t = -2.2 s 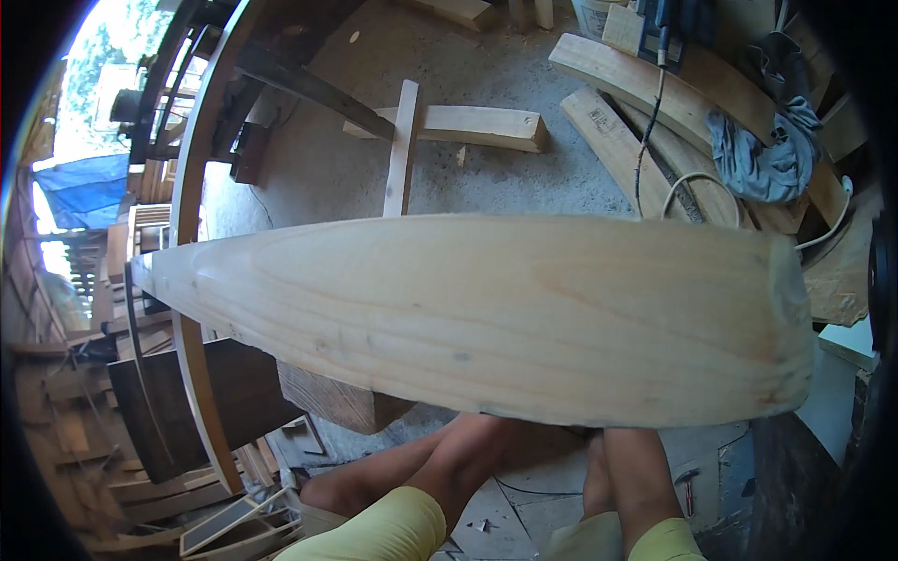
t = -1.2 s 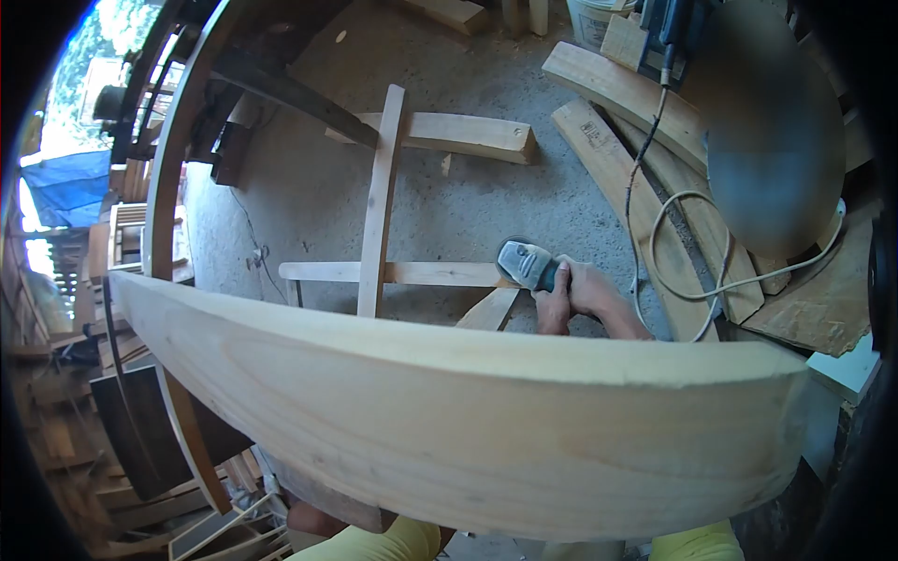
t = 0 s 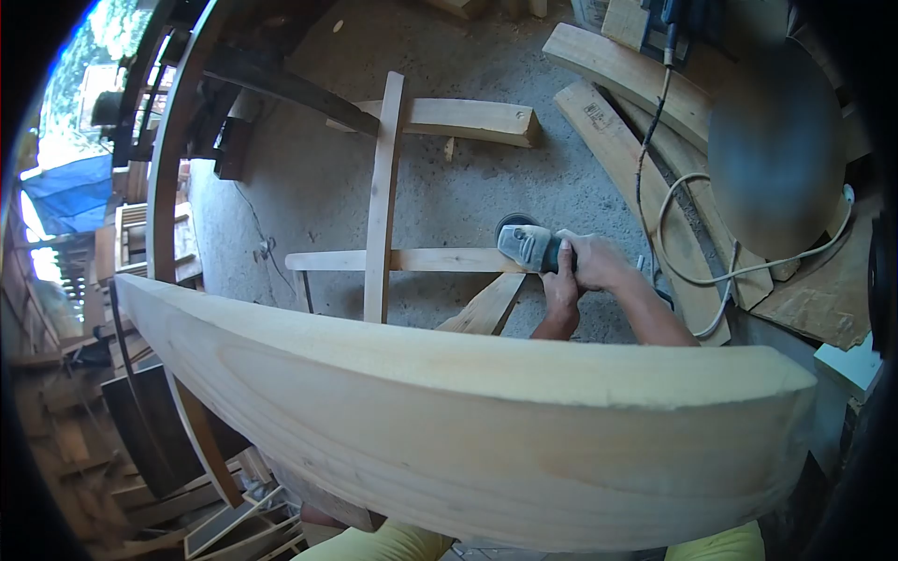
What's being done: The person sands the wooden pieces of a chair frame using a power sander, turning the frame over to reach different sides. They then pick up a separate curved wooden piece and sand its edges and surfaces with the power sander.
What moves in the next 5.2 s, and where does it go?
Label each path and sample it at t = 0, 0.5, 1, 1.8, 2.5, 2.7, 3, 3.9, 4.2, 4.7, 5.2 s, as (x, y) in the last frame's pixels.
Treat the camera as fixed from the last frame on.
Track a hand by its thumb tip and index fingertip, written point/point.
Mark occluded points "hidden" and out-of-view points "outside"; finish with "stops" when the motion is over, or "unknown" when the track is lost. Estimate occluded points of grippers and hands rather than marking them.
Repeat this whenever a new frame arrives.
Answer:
power sander (angle grinder): (533, 248) (559, 251) (563, 242) (613, 278) outside outside outside outside outside (165, 441) (178, 498)
wooden chair frame: (382, 337) (382, 337) (382, 337) (382, 337) (382, 337) (382, 337) (382, 337) (382, 337) (382, 337) (241, 291) (239, 275)
left hand: (559, 244)/(572, 250) (584, 252)/(586, 257) (590, 247)/(587, 256) (630, 305)/(608, 308) unknown
right hand: (567, 261)/(563, 238) (591, 273)/(590, 251) (590, 263)/(590, 244) (617, 331)/(627, 317) (638, 555)/(664, 529) (670, 559)/(682, 537) outside/(694, 545) outside outside (177, 454)/(159, 414) (178, 486)/(170, 472)

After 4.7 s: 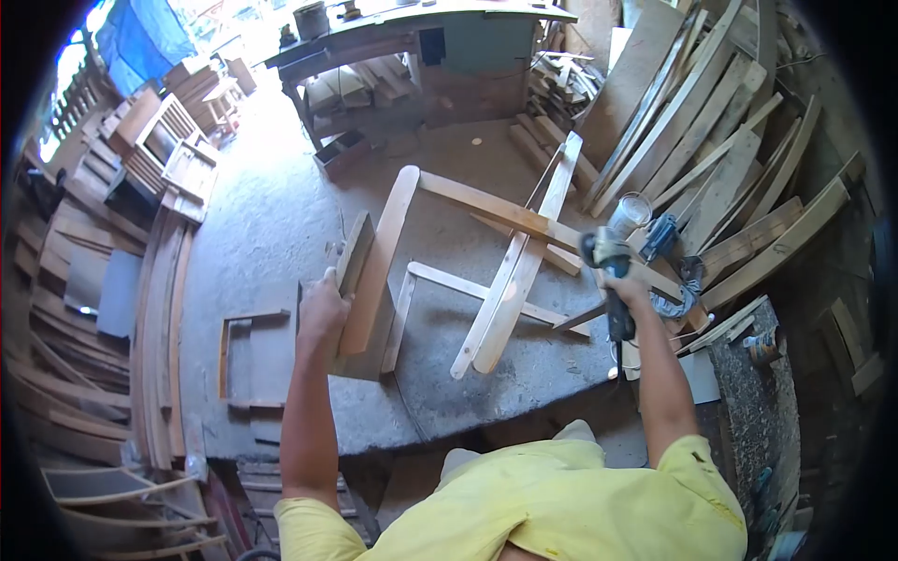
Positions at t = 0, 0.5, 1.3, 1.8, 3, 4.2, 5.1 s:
power sander (angle grinder): (615, 273) (631, 281) (618, 273) (529, 218) (561, 226) (519, 202) (561, 228)
wooden chair frame: (484, 259) (480, 251) (480, 250) (476, 247) (463, 262) (471, 279) (468, 273)
left hand: (353, 297)/(330, 271) (348, 298)/(336, 269) (346, 294)/(338, 269) (343, 294)/(336, 270) (307, 269)/(313, 253) (392, 213)/(387, 207) (389, 221)/(384, 215)
right hand: (604, 281)/(618, 267) (614, 286)/(639, 273) (606, 281)/(626, 268) (521, 233)/(542, 216) (553, 243)/(579, 238) (510, 217)/(537, 214) (545, 238)/(573, 240)

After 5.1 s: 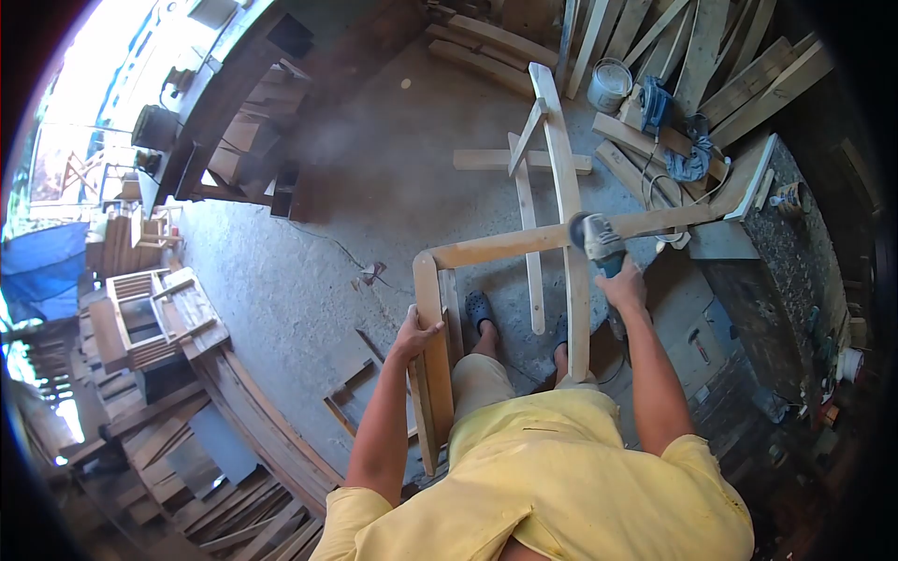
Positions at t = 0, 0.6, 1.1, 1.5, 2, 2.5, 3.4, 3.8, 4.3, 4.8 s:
power sander (angle grinder): (605, 251) (553, 268) (560, 259) (573, 262) (619, 244) (498, 243) (446, 234) (528, 248) (476, 255) (469, 275)
wooden chair frame: (505, 255) (499, 258) (502, 256) (506, 257) (502, 258) (486, 256) (482, 254) (491, 252) (498, 260) (502, 256)
right hand: (597, 278)/(618, 255) (560, 297)/(575, 267) (562, 290)/(582, 264) (574, 292)/(592, 261) (607, 270)/(631, 252) (505, 274)/(520, 242) (472, 252)/(465, 222) (529, 282)/(544, 248) (492, 285)/(501, 249) (482, 304)/(494, 270)

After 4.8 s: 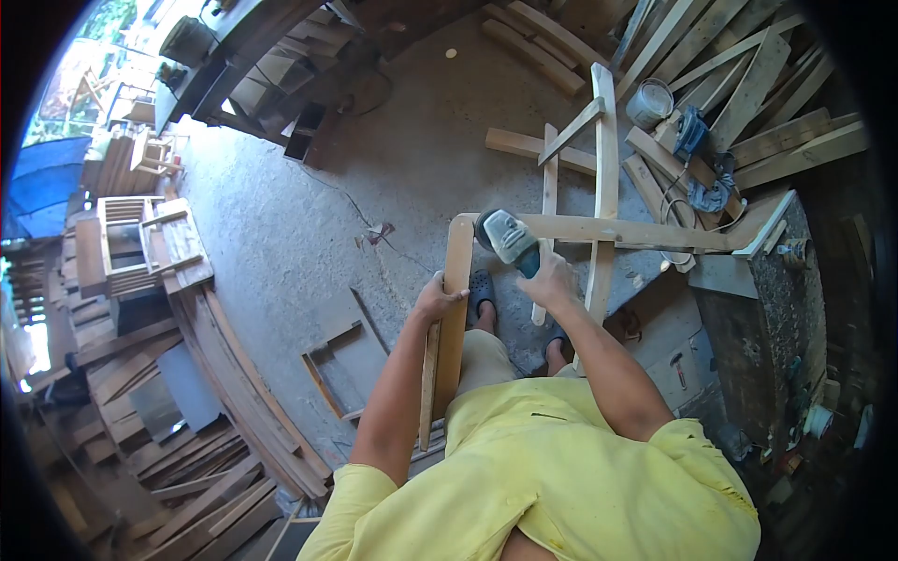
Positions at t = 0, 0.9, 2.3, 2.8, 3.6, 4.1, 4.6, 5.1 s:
power sander (angle grinder): (515, 245) (601, 252) (590, 255) (596, 237) (701, 340) (716, 344) (714, 313) (699, 327)
wooden chair frame: (540, 236) (531, 234) (525, 236) (519, 233) (526, 226) (524, 236) stops
left hand: (468, 293)/(452, 278) (468, 291)/(452, 279) (467, 289)/(452, 279) (464, 284)/(452, 282) (445, 273)/(430, 272) (454, 363)/(436, 357) (440, 359)/(428, 357) (469, 391)/(457, 384)
right hand: (523, 276)/(540, 246) (594, 282)/(618, 261) (588, 287)/(609, 261) (589, 265)/(617, 244) (703, 325)/(702, 325) (721, 332)/(718, 333) (723, 297)/(715, 298) (707, 318)/(698, 310)

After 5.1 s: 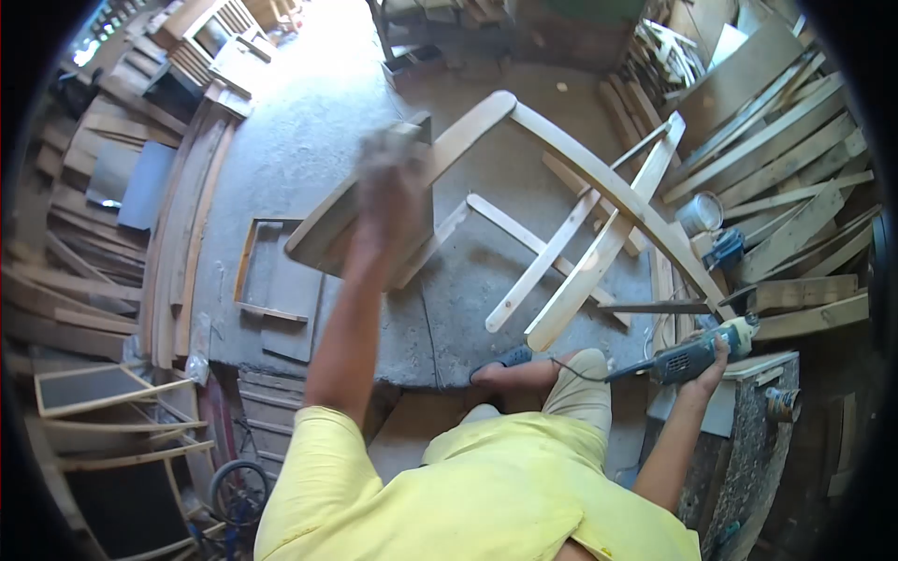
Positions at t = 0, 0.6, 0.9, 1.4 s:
power sander (angle grinder): (703, 352) (685, 441) (689, 471) (750, 487)
left hand: (420, 144)/(415, 128) (632, 471)/(669, 454) (659, 506)/(688, 473) (723, 513)/(737, 486)
right hand: (718, 335)/(706, 331) (702, 424)/(687, 416) (712, 453)/(700, 442) (752, 484)/(749, 474)

